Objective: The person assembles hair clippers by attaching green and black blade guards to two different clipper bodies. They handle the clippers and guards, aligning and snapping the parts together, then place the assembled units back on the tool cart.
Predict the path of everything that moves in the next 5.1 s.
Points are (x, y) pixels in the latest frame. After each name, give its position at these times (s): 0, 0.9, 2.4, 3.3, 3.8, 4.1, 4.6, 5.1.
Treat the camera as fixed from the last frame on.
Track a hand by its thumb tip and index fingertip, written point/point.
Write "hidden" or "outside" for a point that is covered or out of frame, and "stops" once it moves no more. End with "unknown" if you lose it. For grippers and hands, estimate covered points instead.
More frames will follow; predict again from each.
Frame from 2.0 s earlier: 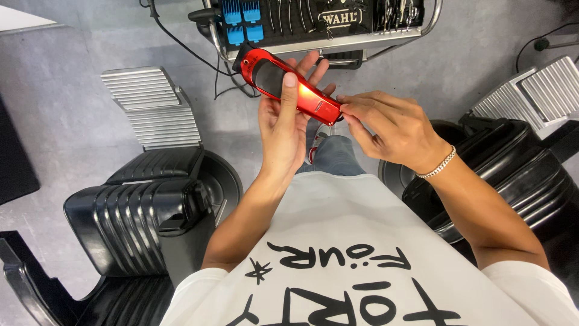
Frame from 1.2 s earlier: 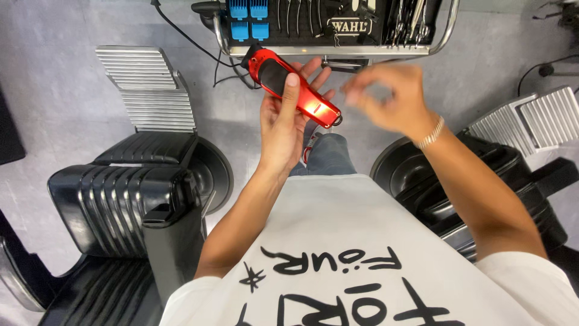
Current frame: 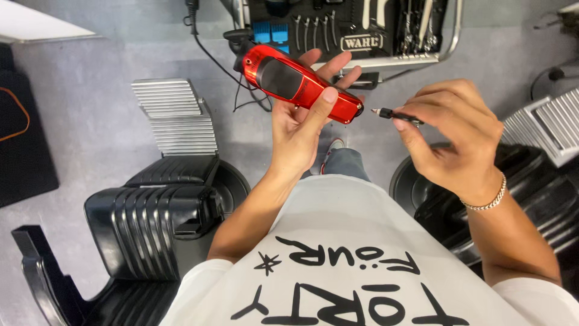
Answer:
red hair clipper: (299, 83) (298, 116) (299, 116) (318, 108) (303, 118) (307, 113) (309, 109) (322, 106)
small black ring-handled screwdriver: (396, 115) (386, 168) (382, 166) (378, 171) (381, 149) (381, 161) (376, 172) (378, 173)
left hand: (329, 94)/(317, 53) (338, 132)/(330, 106) (339, 132)/(330, 108) (349, 131)/(346, 110) (344, 124)/(331, 105) (340, 128)/(334, 103) (338, 131)/(336, 98) (350, 134)/(348, 101)
right hand: (399, 119)/(405, 111) (408, 158)/(395, 158) (394, 159)/(384, 159) (395, 171)/(377, 164) (374, 143)/(384, 147) (399, 156)/(397, 156) (389, 174)/(380, 163) (400, 180)/(380, 171)

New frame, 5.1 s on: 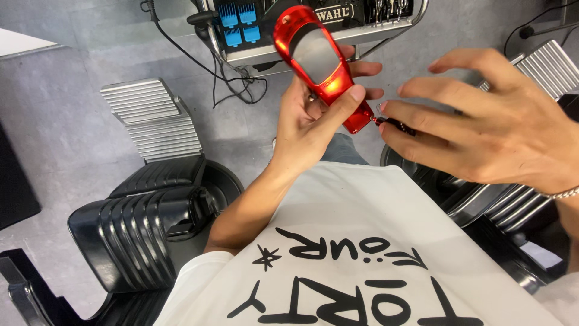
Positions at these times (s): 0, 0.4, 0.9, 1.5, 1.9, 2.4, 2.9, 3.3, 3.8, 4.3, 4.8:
red hair clipper: (322, 65) (319, 67) (309, 64) (321, 65) (345, 70) (313, 63) (292, 62) (311, 56) (312, 59) (321, 61) (313, 61)
small black ring-handled screwdriver: (394, 125) (393, 121) (418, 105) (397, 125) (392, 141) (385, 123) (407, 92) (396, 113) (393, 118) (387, 118) (377, 120)
left hand: (356, 92)/(350, 56) (357, 91)/(346, 62) (347, 85)/(335, 53) (350, 89)/(348, 58) (367, 103)/(369, 69) (350, 89)/(339, 59) (336, 76)/(320, 48) (344, 81)/(337, 47) (346, 82)/(340, 48) (348, 84)/(342, 54) (346, 83)/(336, 57)
right hand: (416, 135)/(393, 127) (404, 124)/(403, 114) (421, 110)/(426, 96) (417, 126)/(398, 123) (413, 146)/(387, 137) (402, 124)/(396, 114) (413, 100)/(414, 88) (402, 122)/(392, 114) (401, 119)/(387, 116) (407, 126)/(385, 116) (405, 122)/(389, 111)

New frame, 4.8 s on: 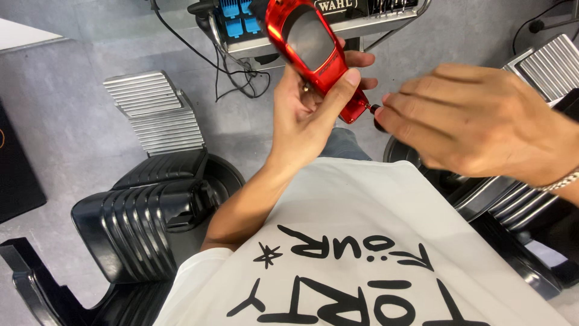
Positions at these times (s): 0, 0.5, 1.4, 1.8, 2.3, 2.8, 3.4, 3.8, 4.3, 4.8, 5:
red hair clipper: (317, 54) (294, 62) (317, 56) (324, 59) (330, 59) (340, 61) (311, 51) (329, 56) (349, 64) (317, 67) (323, 51)
small black ring-handled screwdriver: (382, 116) (407, 98) (392, 121) (398, 111) (396, 123) (381, 132) (411, 91) (393, 120) (378, 135) (399, 99) (400, 107)
left hand: (351, 78)/(340, 50) (339, 77)/(324, 48) (345, 81)/(345, 47) (352, 85)/(350, 50) (356, 83)/(354, 51) (362, 86)/(360, 62) (350, 72)/(337, 41) (356, 79)/(357, 43) (370, 90)/(369, 67) (359, 82)/(342, 52) (354, 71)/(347, 41)
right hand: (410, 118)/(394, 107) (409, 99)/(415, 92) (404, 129)/(390, 117) (413, 119)/(393, 110) (411, 127)/(393, 121) (410, 130)/(388, 119) (403, 99)/(413, 93) (419, 116)/(391, 115) (404, 130)/(380, 121) (388, 98)/(400, 97) (418, 106)/(407, 99)

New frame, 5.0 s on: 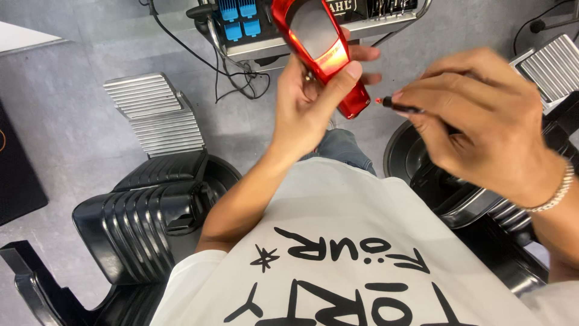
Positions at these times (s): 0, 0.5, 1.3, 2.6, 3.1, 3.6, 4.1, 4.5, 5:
red hair clipper: (322, 49) (347, 61) (321, 51) (345, 59) (302, 69) (350, 56) (360, 66) (361, 65) (314, 57)
small black ring-handled screwdriver: (400, 106) (392, 125) (395, 102) (374, 128) (387, 94) (405, 121) (391, 129) (382, 140) (393, 98)
left hand: (354, 69)/(346, 39) (368, 83)/(372, 59) (355, 73)/(345, 47) (365, 79)/(366, 61) (344, 77)/(325, 51) (368, 76)/(377, 38) (379, 89)/(387, 56) (378, 89)/(379, 67) (353, 75)/(335, 50)
right hand: (418, 105)/(406, 98) (422, 133)/(391, 124) (395, 106)/(398, 102) (404, 135)/(380, 119) (376, 95)/(381, 93) (430, 133)/(405, 119) (417, 135)/(390, 124) (406, 136)/(378, 124) (387, 100)/(393, 97)

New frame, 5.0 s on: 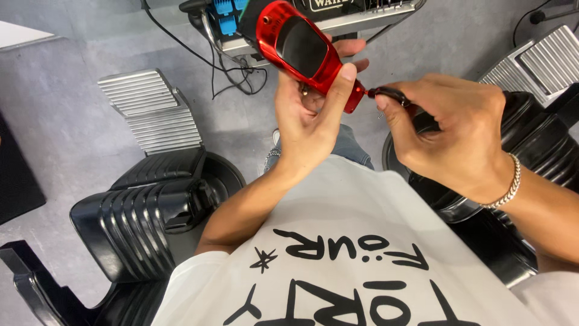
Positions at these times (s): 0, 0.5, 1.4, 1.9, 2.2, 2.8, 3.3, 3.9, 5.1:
red hair clipper: (308, 54) (332, 56) (358, 70) (351, 66) (344, 65) (341, 62) (316, 50) (254, 92) (277, 42)
small black ring-handled screwdriver: (389, 95) (399, 130) (378, 142) (380, 143) (379, 137) (381, 132) (450, 83) (360, 34) (368, 25)
left hand: (348, 72)/(329, 46) (357, 75)/(359, 38) (377, 98)/(376, 76) (373, 91)/(372, 64) (365, 85)/(367, 61) (363, 80)/(363, 49) (339, 68)/(326, 23) (260, 87)/(259, 79) (280, 36)/(280, 24)
right hand: (383, 97)/(389, 94) (420, 123)/(402, 118) (408, 147)/(384, 138) (408, 143)/(390, 128) (414, 133)/(390, 120) (416, 121)/(391, 116) (458, 83)/(457, 63) (346, 29)/(350, 39) (343, 29)/(346, 29)

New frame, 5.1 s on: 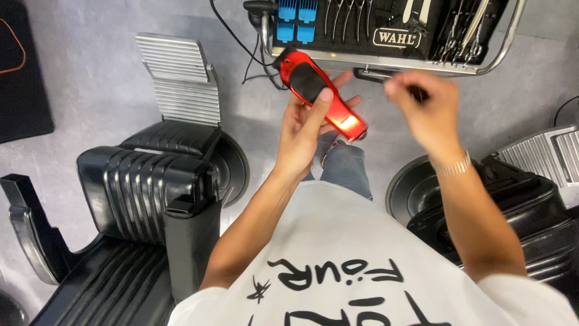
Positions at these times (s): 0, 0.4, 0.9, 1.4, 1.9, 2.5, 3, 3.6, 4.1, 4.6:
red hair clipper: (320, 94) (332, 111) (340, 132) (341, 131) (338, 132) (339, 138) (343, 140) (344, 156) (350, 153) (345, 143)
small black ring-handled screwdriver: (417, 92) (421, 185) (420, 203) (415, 212) (407, 219) (483, 211) (468, 213) (412, 261) (414, 255) (414, 218)
left hand: (325, 93)/(329, 74) (335, 112)/(340, 81) (355, 142)/(348, 102) (343, 137)/(347, 106) (341, 138)/(349, 107) (340, 141)/(350, 113) (345, 151)/(354, 98) (349, 169)/(368, 124) (358, 170)/(375, 128) (358, 154)/(363, 120)
right hand: (390, 88)/(393, 87) (382, 161)/(389, 163) (389, 172)/(400, 173) (375, 183)/(397, 183) (386, 184)/(395, 188) (452, 200)/(464, 180) (467, 199)/(461, 194) (423, 259)/(422, 265) (427, 259)/(409, 258) (407, 219)/(418, 228)

